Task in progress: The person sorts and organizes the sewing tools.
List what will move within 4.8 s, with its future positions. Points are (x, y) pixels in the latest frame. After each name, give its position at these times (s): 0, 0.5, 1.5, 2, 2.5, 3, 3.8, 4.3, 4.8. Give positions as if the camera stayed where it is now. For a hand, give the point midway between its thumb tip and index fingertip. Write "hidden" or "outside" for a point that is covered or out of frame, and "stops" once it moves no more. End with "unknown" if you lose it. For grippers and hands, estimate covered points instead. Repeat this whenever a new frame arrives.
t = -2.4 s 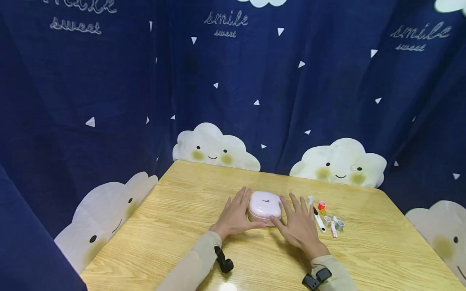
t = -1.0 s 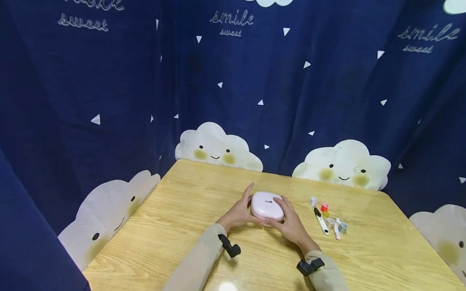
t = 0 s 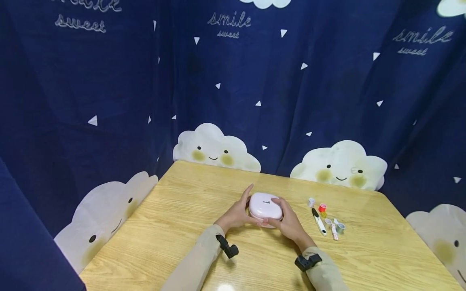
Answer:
right hand: (270, 209) (270, 207) (271, 203) (273, 200) (274, 198) (276, 195) (278, 192) (281, 190) (282, 189)

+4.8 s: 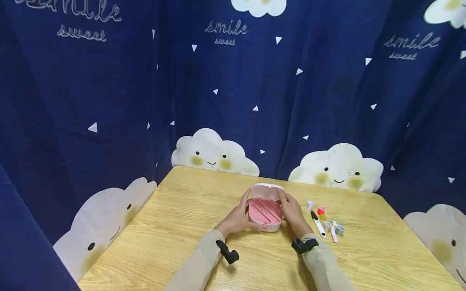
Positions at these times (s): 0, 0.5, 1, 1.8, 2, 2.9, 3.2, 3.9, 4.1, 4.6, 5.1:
right hand: (281, 192) (282, 190) (283, 190) (283, 192) (283, 193) (283, 194) (283, 194) (285, 193) (286, 192) (280, 191) (265, 206)

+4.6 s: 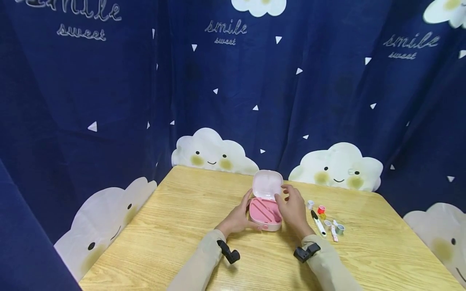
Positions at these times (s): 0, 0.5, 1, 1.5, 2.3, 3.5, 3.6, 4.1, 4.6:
pink insert tray: (265, 211) (265, 211) (264, 211) (263, 211) (265, 209) (282, 206) (284, 207) (295, 208) (298, 211)
right hand: (280, 190) (265, 205) (264, 209) (264, 211) (265, 209) (283, 205) (285, 206) (295, 207) (299, 209)

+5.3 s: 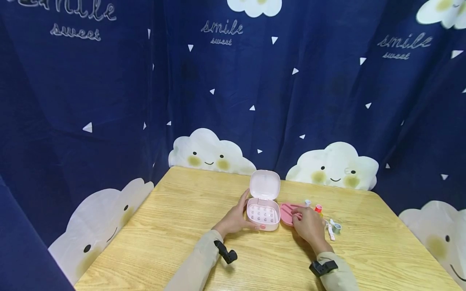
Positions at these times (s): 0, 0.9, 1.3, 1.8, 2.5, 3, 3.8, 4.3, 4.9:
beige thread spool: (325, 223) (325, 223) (325, 223) (325, 223) (325, 223) (325, 223) (325, 223) (326, 220) (316, 215)
right hand: (295, 215) (294, 219) (295, 219) (295, 220) (300, 213) (316, 214) (326, 223) (327, 220) (316, 215)

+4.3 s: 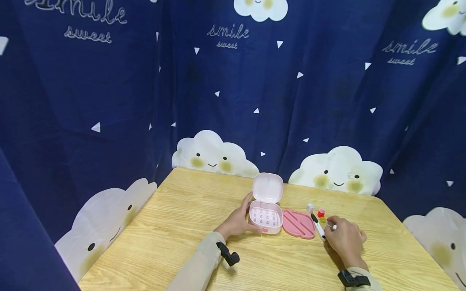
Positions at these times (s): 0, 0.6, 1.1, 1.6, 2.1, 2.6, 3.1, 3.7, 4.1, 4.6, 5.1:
beige thread spool: (330, 224) (320, 219) (306, 215) (292, 208) (278, 207) (276, 208) (275, 209) (273, 209) hidden hidden hidden
right hand: (331, 224) (319, 219) (305, 213) (290, 205) (277, 204) (275, 208) stops

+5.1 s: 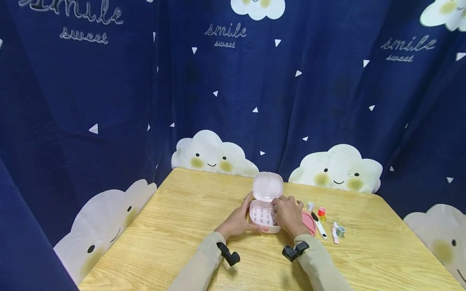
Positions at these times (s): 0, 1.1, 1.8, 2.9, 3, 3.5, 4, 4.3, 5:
right hand: (275, 209) (274, 209) (274, 207) (297, 205) (301, 206) (321, 213) (336, 222) (338, 226) (341, 228)

